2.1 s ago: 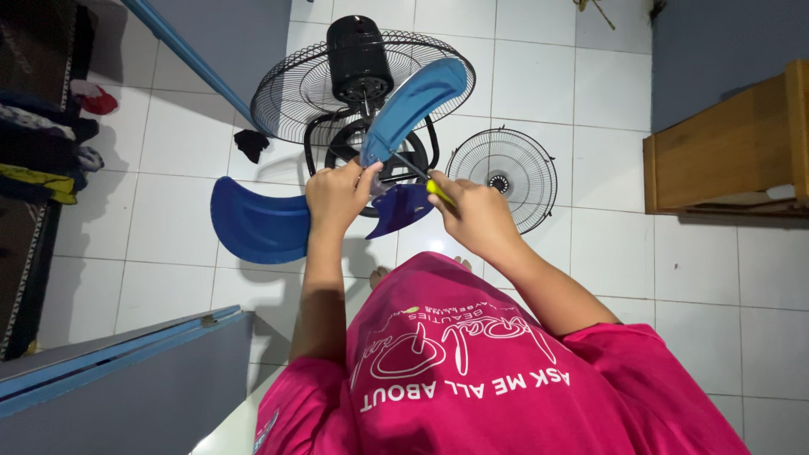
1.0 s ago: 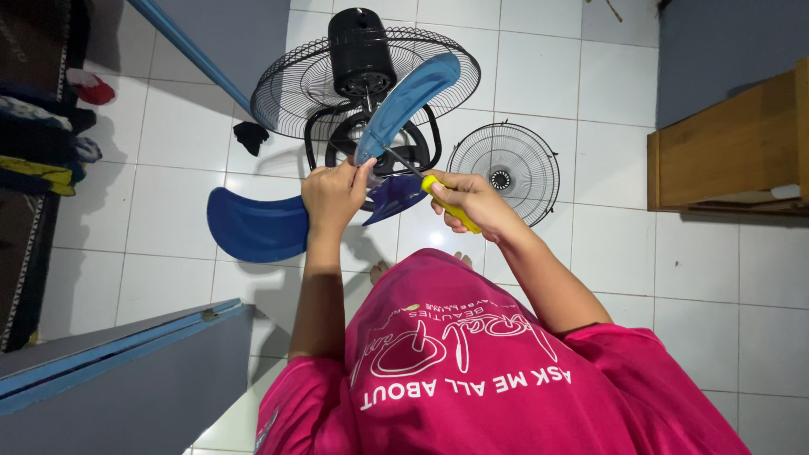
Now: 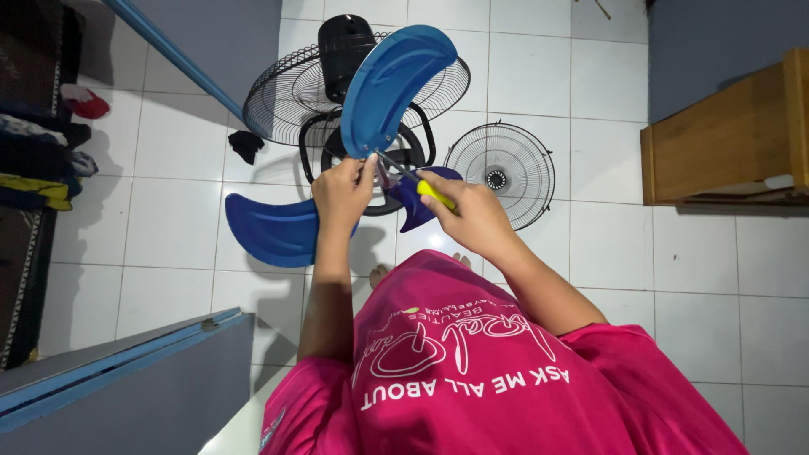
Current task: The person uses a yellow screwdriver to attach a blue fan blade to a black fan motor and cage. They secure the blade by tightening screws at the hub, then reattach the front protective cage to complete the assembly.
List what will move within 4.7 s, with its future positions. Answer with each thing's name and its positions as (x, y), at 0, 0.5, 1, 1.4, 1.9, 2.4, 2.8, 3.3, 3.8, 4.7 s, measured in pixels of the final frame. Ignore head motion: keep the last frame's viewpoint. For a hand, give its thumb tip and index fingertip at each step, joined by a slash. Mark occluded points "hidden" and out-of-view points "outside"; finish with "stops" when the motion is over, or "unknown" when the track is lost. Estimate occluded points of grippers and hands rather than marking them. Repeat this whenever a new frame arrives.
right hand: (423, 200)/(419, 171) (425, 199)/(418, 172) (423, 201)/(418, 171) (416, 203)/(412, 172) (416, 199)/(413, 175) (422, 200)/(417, 169) (419, 200)/(413, 169) (424, 200)/(416, 172) (440, 203)/(412, 171) (414, 209)/(403, 168)

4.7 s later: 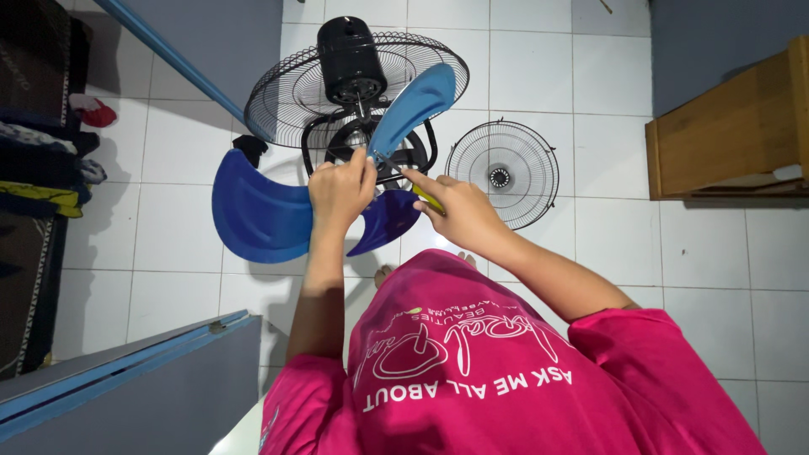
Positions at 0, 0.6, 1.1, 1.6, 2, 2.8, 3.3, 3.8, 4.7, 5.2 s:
blue three-blade fan propeller: (360, 178) (353, 160) (348, 154) (354, 128) (401, 237) (401, 237) (401, 237) (401, 237) (417, 287) (430, 283)
yellow-handled screwdriver: (418, 190) (417, 187) (416, 184) (426, 101) (454, 151) (496, 199) (500, 227) (500, 266) (493, 261) (485, 269)
left hand: (369, 159)/(365, 157) (380, 150)/(370, 146) (368, 146)/(365, 129) (377, 128)/(328, 132) (381, 113)/(353, 99) (392, 214)/(386, 200) (408, 255)/(397, 243) (411, 286)/(393, 279) (421, 293)/(413, 292) (433, 288)/(428, 290)
right hand: (415, 208)/(403, 168) (412, 202)/(408, 164) (410, 199)/(408, 159) (423, 169)/(431, 133) (446, 158)/(467, 132) (486, 204)/(513, 189) (491, 232)/(515, 219) (493, 265)/(510, 256) (488, 262)/(502, 252) (479, 272)/(496, 261)

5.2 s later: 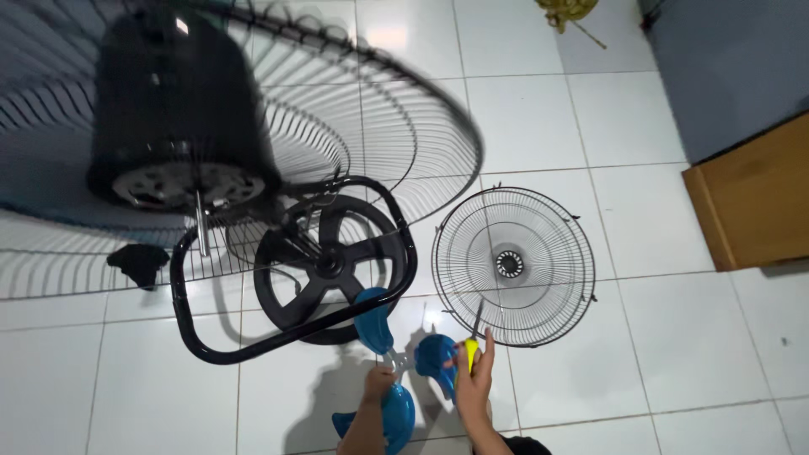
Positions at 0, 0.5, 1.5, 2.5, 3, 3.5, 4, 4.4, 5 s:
blue three-blade fan propeller: (398, 363) (421, 357) (405, 379) (296, 269) (254, 301) (211, 313) (225, 308) (215, 290) (207, 312)
yellow-handled screwdriver: (471, 344) (514, 365) (541, 359) outside hidden hidden hidden outside outside
left hand: (405, 367)/(400, 369) (434, 362)/(427, 368) (354, 406)/(393, 379) (241, 293)/(267, 250) (154, 305)/(255, 251) (113, 298)/(222, 261) (168, 301)/(231, 274) (178, 285)/(218, 281) (154, 310)/(212, 283)
right hand: (462, 351)/(487, 330) (501, 373)/(531, 348) (526, 374)/(537, 333) outside unknown

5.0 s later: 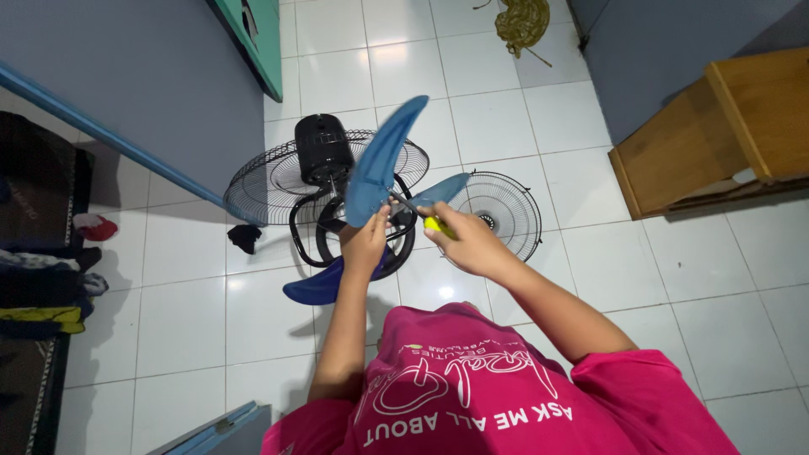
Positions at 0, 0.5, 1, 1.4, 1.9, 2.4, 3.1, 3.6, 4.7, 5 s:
blue three-blade fan propeller: (388, 215) (392, 228) (398, 243) (399, 249) (397, 241) (392, 235) (391, 234) (382, 230) stops
yellow-handled screwdriver: (430, 222) (425, 231) (459, 130) (458, 123) (468, 151) (426, 239) (423, 237) (424, 236) (424, 252) (425, 243)
left hand: (385, 207)/(390, 206) (382, 210)/(393, 225) (388, 227)/(406, 231) (396, 233)/(411, 237) (393, 222)/(407, 228) (391, 216)/(403, 214) (390, 213)/(401, 215) (386, 218)/(385, 225) (379, 221)/(385, 224) (381, 216)/(381, 231)
right hand: (424, 230)/(423, 213) (424, 242)/(418, 215) (438, 141)/(440, 141) (438, 130)/(439, 135) (460, 167)/(453, 153) (428, 255)/(420, 224) (426, 253)/(418, 221) (441, 248)/(421, 223) (423, 265)/(407, 239) (421, 258)/(410, 225)

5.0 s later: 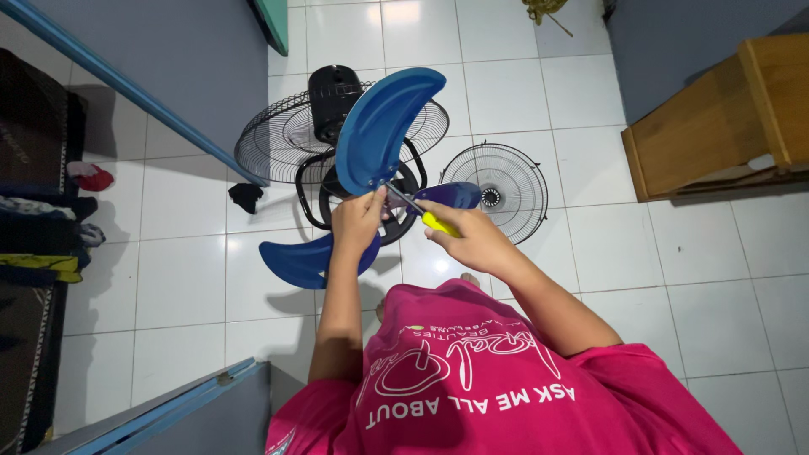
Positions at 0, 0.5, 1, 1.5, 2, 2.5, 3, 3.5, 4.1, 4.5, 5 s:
blue three-blade fan propeller: (383, 205) (382, 205) (381, 202) (378, 199) (367, 174) (364, 161) (360, 161) (359, 163) (362, 167) (347, 168) (336, 175)
yellow-handled screwdriver: (429, 219) (430, 217) (427, 218) (424, 218) (432, 215) (425, 229) (422, 229) (421, 229) (416, 227) stops
left hand: (383, 188)/(383, 204) (384, 189)/(385, 204) (386, 188)/(385, 199) (379, 188)/(376, 195) (352, 166)/(360, 153) (338, 172)/(343, 151) (335, 173)/(343, 152) (351, 166)/(341, 147) (349, 171)/(357, 148) (327, 179)/(345, 156) (314, 192)/(326, 159)
right hand: (424, 234)/(414, 199) (431, 233)/(418, 199) (424, 231)/(415, 195) (421, 227)/(408, 204) (431, 230)/(425, 206) (423, 242)/(417, 217) (422, 243)/(415, 217) (422, 241)/(413, 214) (413, 236)/(408, 222) (415, 222)/(393, 224) (421, 218)/(395, 217)

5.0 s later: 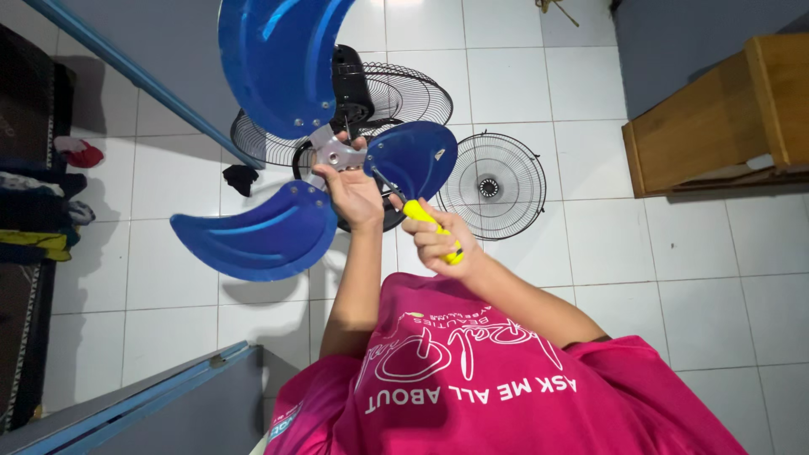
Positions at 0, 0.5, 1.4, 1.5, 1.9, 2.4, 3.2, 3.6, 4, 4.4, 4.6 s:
blue three-blade fan propeller: (335, 154) (352, 164) (351, 169) (351, 168) (353, 169) (355, 168) (357, 167) (356, 168) (350, 167) stops
left hand: (313, 171)/(326, 138) (328, 177)/(348, 149) (329, 179)/(337, 154) (331, 179)/(338, 153) (330, 178)/(342, 152) (333, 180)/(346, 153) (338, 179)/(353, 155) (338, 175)/(352, 154) (327, 173)/(344, 151) stops
right hand: (422, 200)/(395, 199) (414, 198)/(403, 219) (414, 202)/(400, 217) (414, 203)/(400, 217) (412, 206)/(397, 216) (421, 199)/(393, 209) (422, 198)/(391, 209) (422, 205)/(396, 220) (427, 195)/(403, 208) stops

